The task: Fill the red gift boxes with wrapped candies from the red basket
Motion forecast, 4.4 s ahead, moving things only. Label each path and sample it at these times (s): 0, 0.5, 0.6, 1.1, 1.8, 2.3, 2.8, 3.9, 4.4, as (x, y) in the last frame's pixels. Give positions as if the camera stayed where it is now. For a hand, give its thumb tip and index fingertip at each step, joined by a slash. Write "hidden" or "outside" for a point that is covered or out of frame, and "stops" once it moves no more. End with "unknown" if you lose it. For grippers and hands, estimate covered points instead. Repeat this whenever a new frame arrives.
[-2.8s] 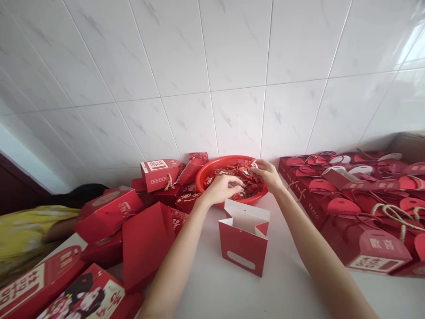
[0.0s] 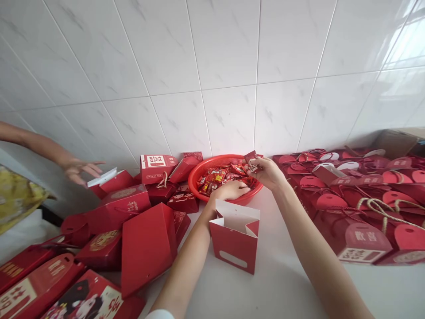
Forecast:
handful of wrapped candies: (252, 161) (254, 161) (254, 160) (252, 163) (252, 164) (247, 171) (247, 172) (248, 171) (251, 163)
right hand: (249, 163)/(254, 162) (252, 161)/(256, 160) (252, 162)/(256, 160) (250, 163)/(255, 163) (249, 164)/(253, 163) (241, 165)/(243, 165) (243, 165)/(245, 164) (244, 164)/(249, 164) (247, 157)/(250, 158)

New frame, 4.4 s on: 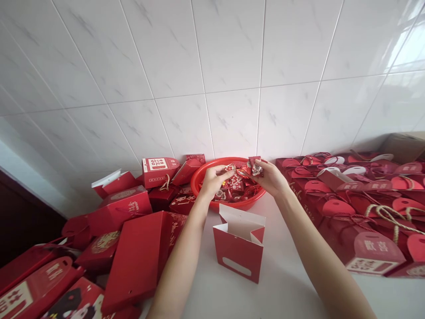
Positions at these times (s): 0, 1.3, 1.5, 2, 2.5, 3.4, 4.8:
red gift box with oval window: (239, 247) (241, 226) (241, 226) (242, 225) (241, 224) (241, 211) (251, 214)
handful of wrapped candies: (255, 167) (245, 196) (242, 201) hidden hidden hidden hidden
left hand: (237, 171)/(235, 171) (238, 216)/(236, 204) (239, 218)/(240, 203) (239, 217)/(238, 201) (239, 217)/(239, 201) (235, 186)/(239, 173) (240, 188)/(241, 181)
right hand: (251, 160)/(254, 161) (240, 197)/(239, 202) (239, 199)/(242, 206) (240, 186)/(240, 188) (237, 190)/(233, 193) (256, 192)/(248, 180) (263, 181)/(255, 180)

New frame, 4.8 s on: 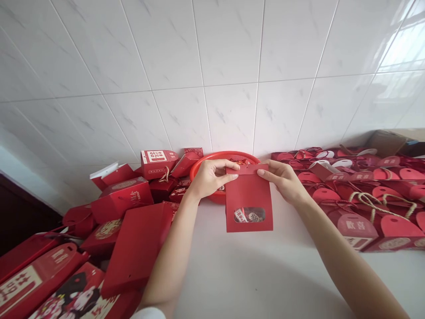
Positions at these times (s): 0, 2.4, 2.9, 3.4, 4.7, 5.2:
red gift box with oval window: (137, 247) (137, 247) (136, 243) (230, 217) stops
right hand: (260, 169)/(253, 169) (226, 237)/(213, 234) (152, 255)/(141, 261) (242, 184)/(241, 187) (243, 194)/(243, 199) (243, 196)/(241, 202)

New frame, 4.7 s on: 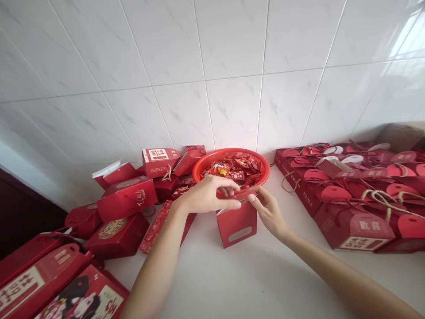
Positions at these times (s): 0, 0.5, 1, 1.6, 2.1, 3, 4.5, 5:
left hand: (240, 202)/(240, 193) (236, 192)/(237, 195) (238, 192)/(244, 193) (228, 179)/(231, 178) (234, 191)/(237, 185) (235, 190)/(237, 191) (231, 161)/(231, 156) (235, 160)/(236, 158)
right hand: (249, 193)/(248, 198) (249, 195)/(246, 201) (240, 185)/(240, 181) (237, 188)/(239, 184) (239, 158)/(246, 162) (244, 153)/(245, 157) (245, 160)/(244, 154) (238, 159)/(236, 158)

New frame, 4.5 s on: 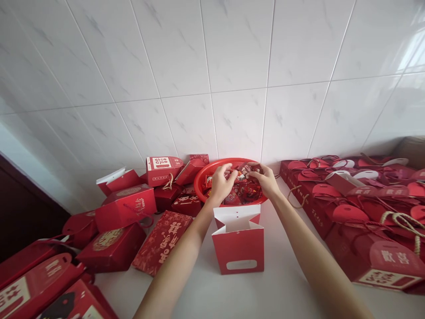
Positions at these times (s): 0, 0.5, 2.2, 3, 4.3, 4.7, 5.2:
handful of red and yellow wrapped candies: (251, 170) (243, 172) (264, 167) (265, 167) (260, 164) stops
right hand: (248, 172)/(247, 165) (241, 171)/(240, 170) (262, 163)/(261, 166) (263, 164)/(263, 166) (264, 160)/(265, 165) (264, 160)/(265, 165) (264, 160)/(267, 168)

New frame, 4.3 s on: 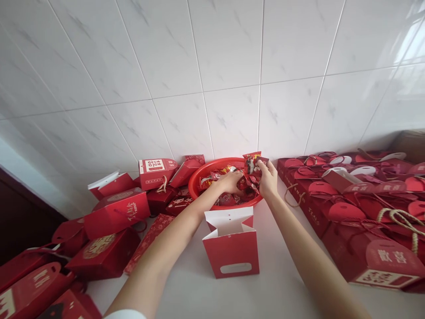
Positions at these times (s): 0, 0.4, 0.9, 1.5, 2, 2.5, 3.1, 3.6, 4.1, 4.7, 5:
handful of red and yellow wrapped candies: (254, 164) (254, 164) (254, 163) (253, 165) (254, 164) (255, 164) (253, 165) (250, 167) (244, 172) (244, 160) (238, 184)
left hand: (243, 195)/(244, 182) (229, 177)/(234, 172) (244, 192)/(247, 197) (249, 188)/(251, 191) (246, 188)/(245, 190) (238, 176)/(239, 173) (231, 164)/(232, 160) (234, 167)/(231, 167) (236, 170)/(232, 168) (222, 215)/(228, 214) (225, 226)/(229, 213)
right hand: (257, 159)/(259, 164) (258, 160)/(259, 165) (258, 160)/(261, 168) (257, 161)/(262, 169) (258, 161)/(263, 169) (259, 161)/(260, 166) (257, 161)/(259, 166) (250, 162)/(250, 166) (237, 173)/(243, 171) (242, 167)/(247, 159) (237, 203)/(235, 185)

